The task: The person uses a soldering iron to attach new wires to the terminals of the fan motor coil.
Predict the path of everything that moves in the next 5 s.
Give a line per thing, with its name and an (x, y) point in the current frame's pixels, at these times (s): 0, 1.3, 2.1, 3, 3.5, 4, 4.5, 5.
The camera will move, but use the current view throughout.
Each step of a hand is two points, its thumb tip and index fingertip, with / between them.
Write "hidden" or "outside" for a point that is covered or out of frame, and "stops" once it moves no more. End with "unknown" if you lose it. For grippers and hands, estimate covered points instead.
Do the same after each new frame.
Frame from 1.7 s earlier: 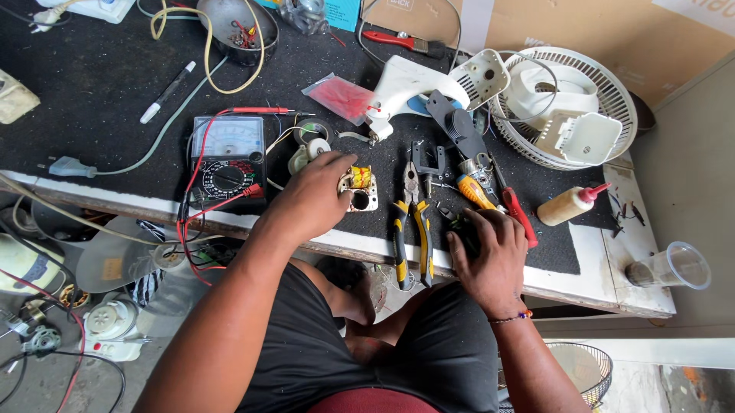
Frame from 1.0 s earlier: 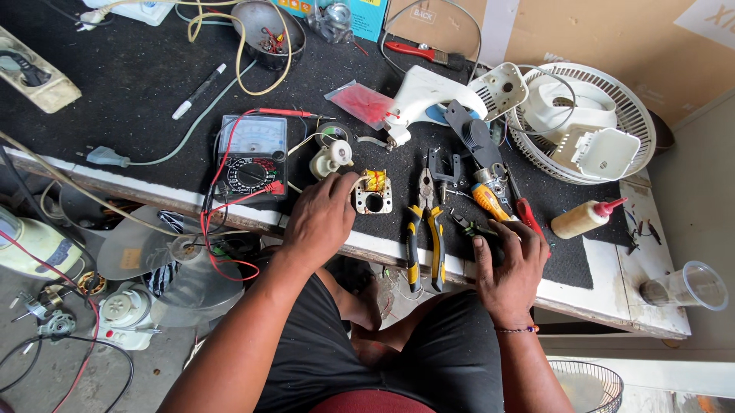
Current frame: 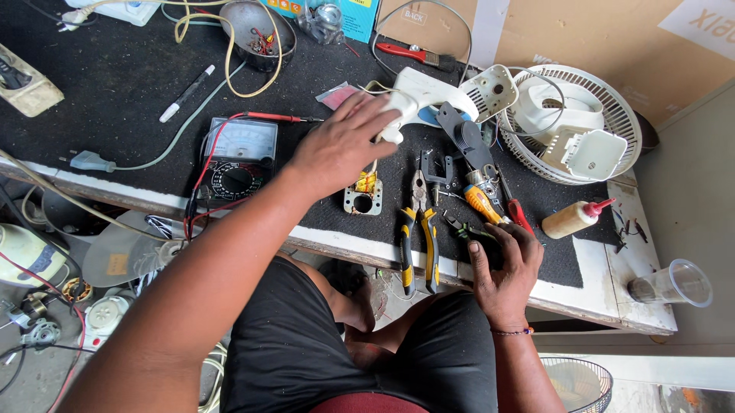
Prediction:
cream sleeved cable: (374, 86) (386, 122) (412, 138) (401, 155) (398, 159) (414, 150) stops
left hand: (372, 140)/(384, 147) (360, 179)/(361, 165) (364, 189)/(370, 180) (373, 190)/(375, 176) stops
right hand: (472, 242)/(490, 225) (368, 163)/(373, 159) (373, 177)/(380, 178) (414, 152)/(417, 152) (391, 122)/(393, 118) (447, 186)/(450, 187) (420, 237)/(428, 240) (418, 236)/(426, 239)

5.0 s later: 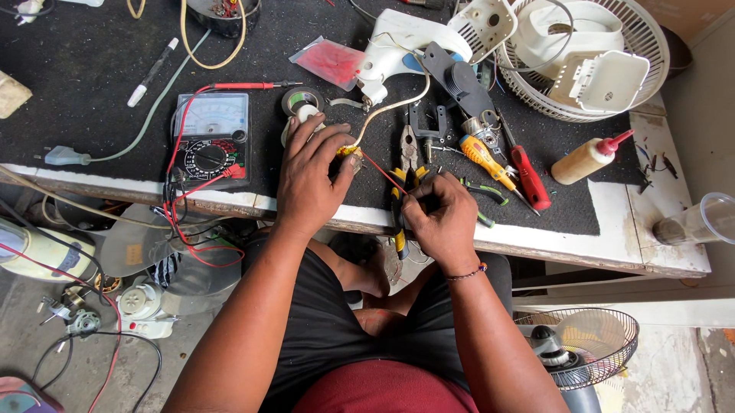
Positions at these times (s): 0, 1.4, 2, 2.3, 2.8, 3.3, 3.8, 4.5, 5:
left hand: (354, 157)/(353, 142) (354, 157)/(353, 143) (354, 157)/(354, 142) (355, 156)/(354, 140) (355, 157)/(351, 140) (346, 147)/(344, 133) (350, 139)/(353, 135) (352, 135)/(353, 137) (342, 122)/(349, 123)
right hand: (407, 199)/(415, 201) (408, 200)/(415, 203) (401, 198)/(410, 199) (397, 195)/(405, 190) (389, 192)/(397, 188) (389, 191)/(397, 188) (387, 195)/(391, 189) (388, 201)/(391, 192) (373, 190)/(377, 178)

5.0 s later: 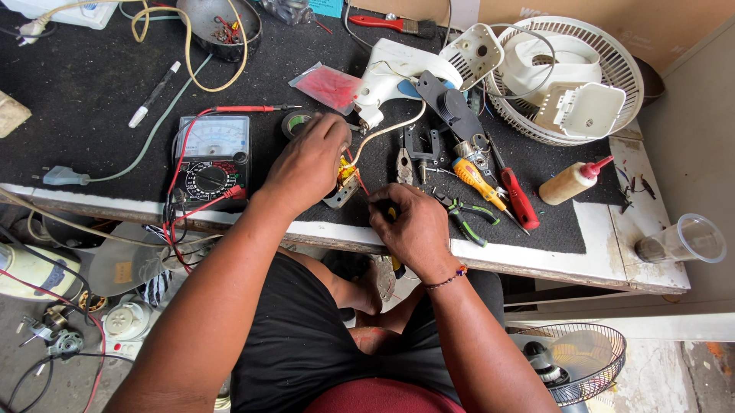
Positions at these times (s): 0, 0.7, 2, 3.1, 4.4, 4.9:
fan motor stator with yellow coil: (342, 184) (344, 182) (339, 178) (332, 173) (341, 180) (341, 179)
cream sleeved cable: (395, 126) (395, 126) (395, 126) (369, 140) (405, 135) (422, 147)
left hand: (340, 146)/(346, 146) (340, 154)/(335, 154) (345, 168)/(310, 108) (343, 168)/(323, 128) (352, 171)/(349, 169) (354, 174)/(352, 169)
right hand: (369, 211)/(373, 199) (370, 209)/(370, 199) (371, 158)/(371, 151) (336, 155)/(344, 147) (362, 177)/(356, 161) (363, 176)/(359, 164)

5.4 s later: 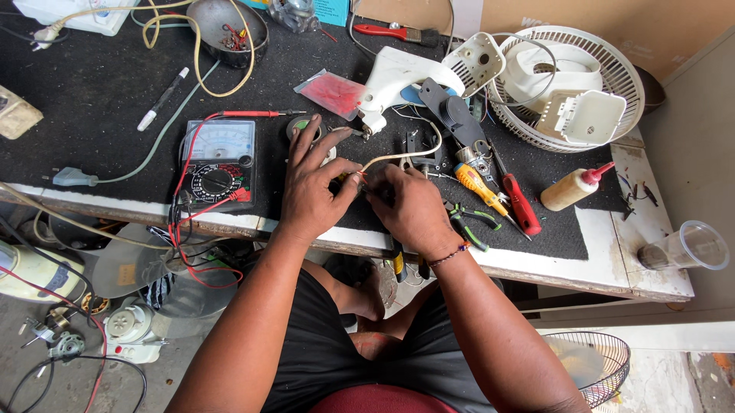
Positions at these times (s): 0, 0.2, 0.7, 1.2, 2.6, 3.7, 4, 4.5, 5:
left hand: (358, 175)/(359, 169) (357, 176)/(360, 169) (357, 177)/(371, 170) (361, 175)/(374, 169) (359, 175)/(372, 172) (359, 174)/(370, 172) (358, 174)/(372, 171) (365, 187)/(374, 165) (369, 180)/(375, 176)
right hand: (367, 200)/(373, 186) (371, 192)/(368, 183) (378, 191)/(377, 183) (381, 192)/(388, 179) (380, 189)/(382, 184) (372, 184)/(373, 176) (370, 181)/(374, 171) (374, 187)/(381, 174) (380, 184)/(390, 169)

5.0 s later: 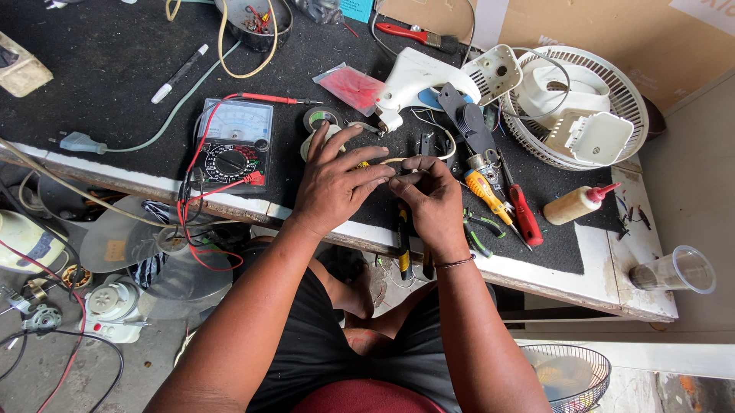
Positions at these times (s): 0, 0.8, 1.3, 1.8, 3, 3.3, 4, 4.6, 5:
left hand: (385, 175)/(392, 172) (374, 176)/(375, 163) (372, 174)/(369, 171) stops
right hand: (394, 181)/(404, 167) (390, 183)/(391, 183) (383, 177)/(384, 184) (381, 181)/(379, 177) (382, 186)/(378, 182) (387, 191)/(376, 185) (380, 184)/(377, 185) (383, 177)/(381, 180) (384, 177)/(387, 180)

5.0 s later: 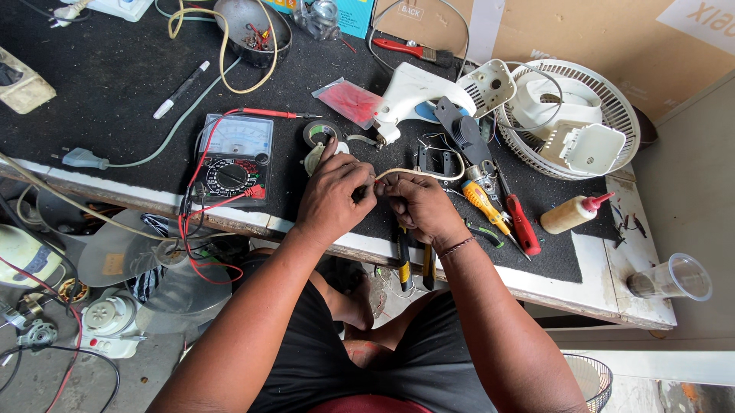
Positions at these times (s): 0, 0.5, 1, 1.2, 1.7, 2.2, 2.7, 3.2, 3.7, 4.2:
cream sleeved cable: (430, 176) (414, 171) (427, 173) (427, 173) (427, 173) (427, 173) (442, 154) (466, 151) (481, 153) (482, 157)
green-handled wire cutters: (481, 235) (481, 235) (470, 231) (469, 233) (511, 207) (451, 199) (429, 198) (402, 184) (391, 187) (390, 186)
left hand: (373, 182)/(368, 185) (374, 183)/(370, 184) (372, 191)/(374, 156) (374, 198)/(363, 157) (372, 210)/(353, 162) (373, 205)/(354, 163) (380, 197)/(356, 152) (379, 198)/(357, 154) (379, 202)/(366, 173) (381, 205)/(368, 175)
right hand: (384, 189)/(386, 192) (442, 169)/(430, 180) (454, 241)/(464, 216) (457, 239)/(461, 216) (529, 197)/(509, 182) (444, 208)/(441, 172) (429, 202)/(423, 168) (409, 189)/(401, 157) (400, 192)/(388, 158) (399, 190)/(386, 161)

